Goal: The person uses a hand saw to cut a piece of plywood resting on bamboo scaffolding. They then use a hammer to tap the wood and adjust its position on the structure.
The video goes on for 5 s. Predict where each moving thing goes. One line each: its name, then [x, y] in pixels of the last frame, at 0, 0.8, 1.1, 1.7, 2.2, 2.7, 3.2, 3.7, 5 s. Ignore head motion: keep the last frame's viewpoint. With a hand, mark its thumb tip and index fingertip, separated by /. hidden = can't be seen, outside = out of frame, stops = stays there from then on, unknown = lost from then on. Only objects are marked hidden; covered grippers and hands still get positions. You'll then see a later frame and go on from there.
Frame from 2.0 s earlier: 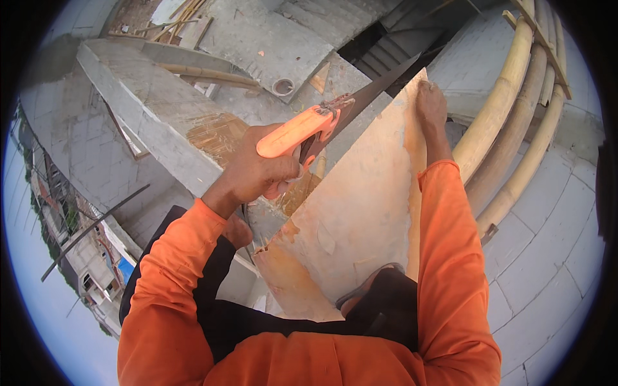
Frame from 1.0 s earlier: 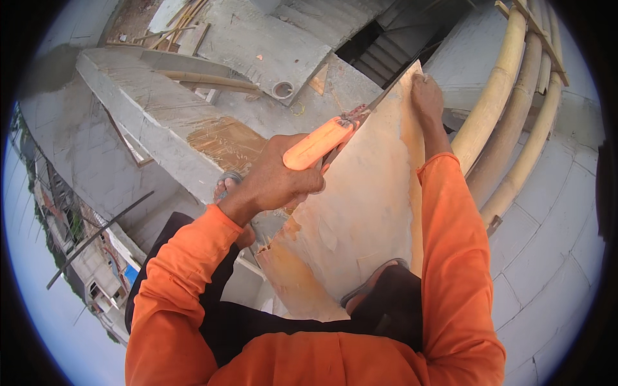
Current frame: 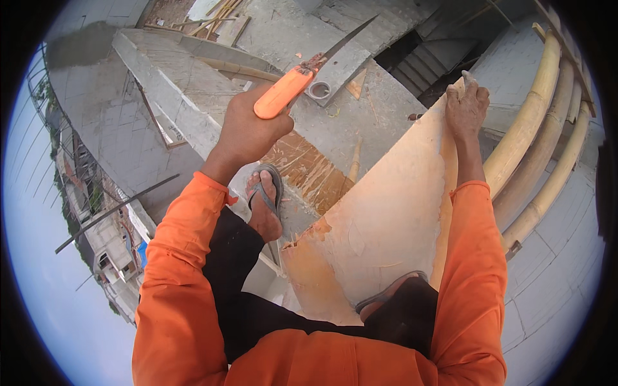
hand saw with orange handle: [307, 69] [193, 142] [188, 139] [188, 139] [188, 139] [188, 139] [188, 139] hidden hidden
orange and grey plywood sheet: [384, 220] [393, 220] [393, 220] [393, 220] [401, 237] [396, 235] [467, 307] outside hidden
left hand: [286, 119]/[280, 112] [218, 167]/[211, 158] [267, 116]/[263, 108] [290, 169]/[282, 164] [382, 172]/[369, 155] [371, 176]/[373, 165] [489, 270]/[501, 252] [503, 381]/[523, 359] unknown
right hand: [447, 87]/[454, 83] [441, 84]/[436, 80] [506, 91]/[505, 98] [455, 315]/[453, 313] [374, 385]/[371, 384] outside unknown

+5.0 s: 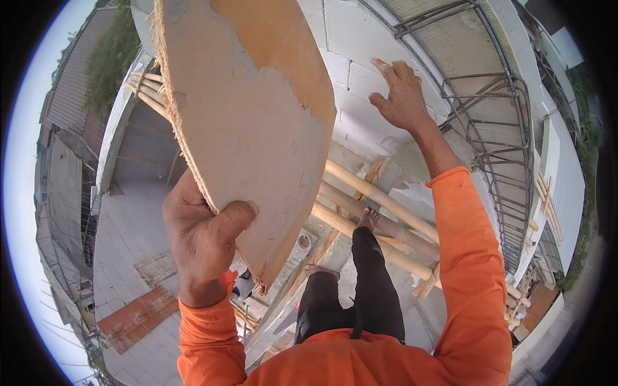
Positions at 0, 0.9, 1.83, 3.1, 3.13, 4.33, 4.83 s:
orange and grey plywood sheet: [253, 111] [256, 42] outside outside outside outside outside
left hand: [243, 212]/[241, 174] [207, 67]/[209, 52] [316, 4]/[282, 20] [311, 2]/[279, 15] [308, 2]/[277, 15] outside/[275, 5] outside/[279, 5]
right hand: [378, 98]/[376, 60] [411, 117]/[433, 112] outside unknown

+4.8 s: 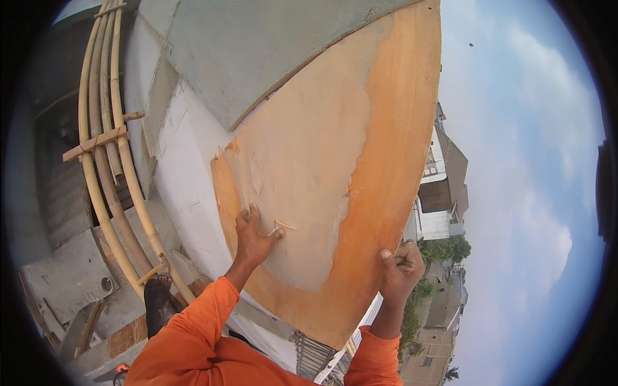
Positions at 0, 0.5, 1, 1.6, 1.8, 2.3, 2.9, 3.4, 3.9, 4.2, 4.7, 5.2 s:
orange and grey plywood sheet: [323, 183] [324, 179] [319, 183] [322, 186] [329, 188] [335, 190] [344, 195] [343, 190] [336, 177] [327, 168] [306, 156] [299, 214]
left hand: [281, 232]/[250, 203] [283, 231]/[251, 203] [285, 229]/[252, 203] [295, 234]/[261, 208] [297, 236]/[264, 209] [298, 241]/[265, 214] [296, 250]/[263, 215] [292, 253]/[259, 218] [290, 244]/[260, 212] [284, 239]/[255, 211] [259, 221]/[236, 199] [258, 204]/[242, 186]
right hand: [384, 250]/[393, 262] [381, 245]/[390, 258] [387, 240]/[393, 252] [389, 241]/[402, 257] [386, 239]/[406, 256] [389, 244]/[412, 255] [391, 257]/[415, 262] [388, 264]/[413, 267] [380, 251]/[401, 263] [375, 242]/[391, 259] [361, 239]/[375, 250] [349, 271]/[369, 269]

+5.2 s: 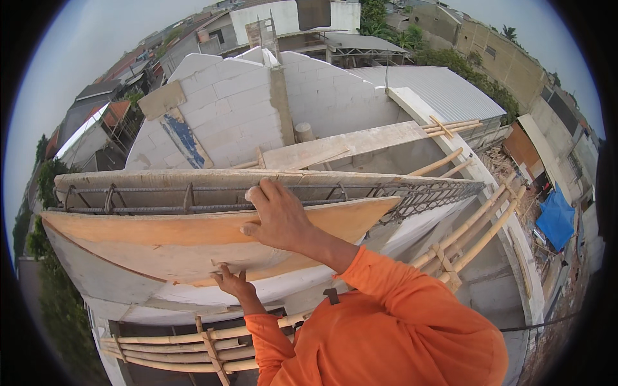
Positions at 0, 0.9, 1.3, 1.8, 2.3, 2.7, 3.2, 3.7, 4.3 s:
orange and grey plywood sheet: [212, 246] [229, 236] [204, 226] [198, 222] [197, 221] [196, 222] [199, 230] [221, 254] [266, 283]
left hand: [219, 263]/[213, 268] [228, 250]/[221, 265] [234, 242]/[222, 260] [235, 241]/[222, 257] [236, 239]/[222, 255] [238, 239]/[223, 256] [270, 238]/[231, 258] [259, 256]/[220, 269] [235, 275]/[214, 276]
right hand: [248, 223]/[250, 199] [248, 213]/[259, 199] [243, 206]/[247, 191] [244, 200]/[250, 186] [245, 198]/[246, 185] [247, 198]/[249, 185] [243, 205]/[258, 196] [322, 165]/[318, 157] [372, 242]/[372, 242]

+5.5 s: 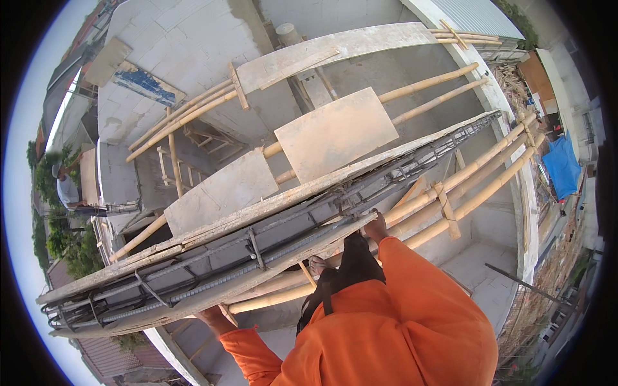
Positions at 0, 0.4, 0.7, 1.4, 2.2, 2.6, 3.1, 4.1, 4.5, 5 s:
orange and grey plywood sheet: [227, 285] [199, 274] [176, 250] [163, 251] [134, 238] [133, 251] [131, 254] stops
left hand: [190, 290]/[181, 285] [201, 279]/[180, 283] [212, 258]/[183, 272] [201, 259]/[173, 272] [208, 258]/[177, 268] [209, 258]/[176, 269] unknown
right hand: [366, 220]/[369, 216] [407, 226]/[407, 223] [417, 164]/[407, 163] [242, 259]/[226, 225] [245, 246]/[234, 230] [174, 289]/[166, 256] [152, 293]/[154, 257] [144, 295]/[151, 259] [142, 299]/[148, 257] [125, 299]/[121, 278]

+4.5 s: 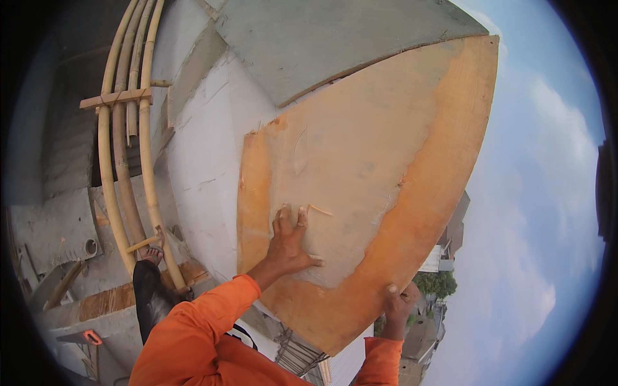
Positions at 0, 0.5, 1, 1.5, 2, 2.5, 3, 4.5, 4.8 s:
orange and grey plywood sheet: [352, 188] [352, 191] [350, 184] [351, 182] [345, 167] [330, 174] [328, 166] [339, 203] [330, 222]
left hand: [320, 266]/[301, 207] [323, 267]/[303, 209] [322, 261]/[305, 210] [313, 249]/[303, 212] [311, 255]/[294, 203] [305, 246]/[284, 193] [303, 245]/[279, 195] stops
right hand: [395, 286]/[388, 277] [410, 286]/[412, 290] [341, 280]/[339, 279] [308, 236]/[303, 239] [324, 286]/[310, 286] [321, 313]/[314, 316] [369, 329]/[356, 324] [381, 262]/[389, 269] [381, 262]/[390, 269]

